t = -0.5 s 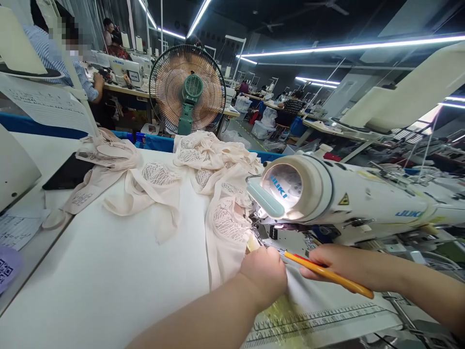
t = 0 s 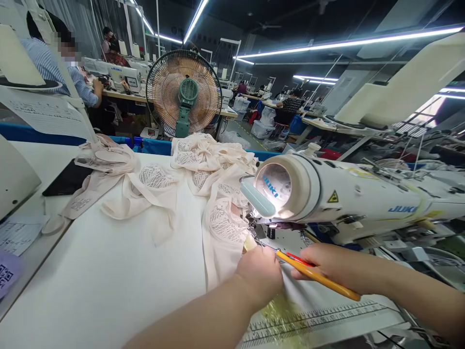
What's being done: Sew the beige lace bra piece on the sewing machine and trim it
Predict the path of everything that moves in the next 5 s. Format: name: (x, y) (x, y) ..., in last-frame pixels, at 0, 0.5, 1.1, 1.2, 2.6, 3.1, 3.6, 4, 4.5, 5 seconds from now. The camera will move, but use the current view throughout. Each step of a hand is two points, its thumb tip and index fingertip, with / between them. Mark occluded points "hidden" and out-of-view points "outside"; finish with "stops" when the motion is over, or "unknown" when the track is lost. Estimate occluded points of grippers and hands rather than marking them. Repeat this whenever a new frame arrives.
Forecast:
beige lace bra piece: (226, 232) (224, 231) (216, 247) (217, 256) (219, 251) (220, 245) (222, 241) stops
orange and red scissors: (299, 265) (296, 241) (287, 232) (289, 233) hidden (305, 244) stops
left hand: (271, 260)/(271, 267) (250, 235)/(251, 233) (243, 226)/(242, 226) (243, 225)/(242, 226) (243, 227)/(240, 223) (245, 226)/(242, 229) (249, 216)/(247, 220) (240, 226)/(242, 226) (245, 226)/(244, 222) (241, 228)/(243, 224)
right hand: (293, 276)/(320, 272) (296, 238)/(307, 245) (292, 231)/(289, 227) (293, 231)/(290, 227) unknown

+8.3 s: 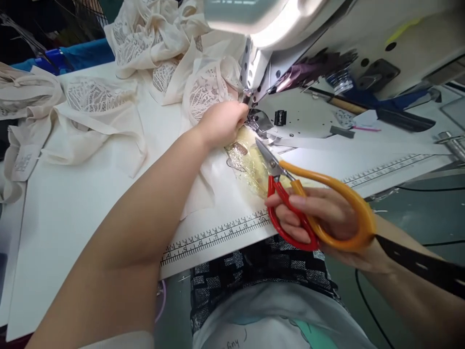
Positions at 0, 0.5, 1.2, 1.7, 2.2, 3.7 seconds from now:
beige lace bra piece: (209, 102) (206, 104) (203, 106) (201, 101) (203, 106) (198, 114)
orange and red scissors: (302, 196) (284, 168) (279, 157) (275, 157) (270, 159) (373, 181)
left hand: (234, 125)/(239, 130) (233, 124)/(236, 128) (230, 121)/(231, 127) (227, 122)/(232, 126) (229, 122)/(233, 127) (233, 115)/(231, 112)
right hand: (283, 199)/(274, 204) (275, 140)/(266, 174) (275, 131)/(258, 169) (273, 128)/(256, 169) (265, 126)/(251, 168) (361, 178)/(357, 205)

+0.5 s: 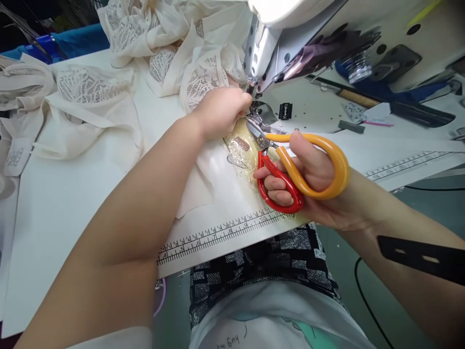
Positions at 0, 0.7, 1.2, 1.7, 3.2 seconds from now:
beige lace bra piece: (206, 95) (202, 97) (200, 92) (202, 98) (196, 106)
orange and red scissors: (288, 165) (283, 153) (278, 153) (273, 154) (388, 180)
left hand: (234, 117)/(237, 122) (231, 114)/(232, 120) (228, 115)/(232, 120) (230, 115)/(234, 120) (234, 108)/(232, 104)
right hand: (279, 133)/(268, 171) (279, 124)/(260, 166) (278, 121)/(258, 166) (269, 118)/(252, 164) (376, 176)/(367, 206)

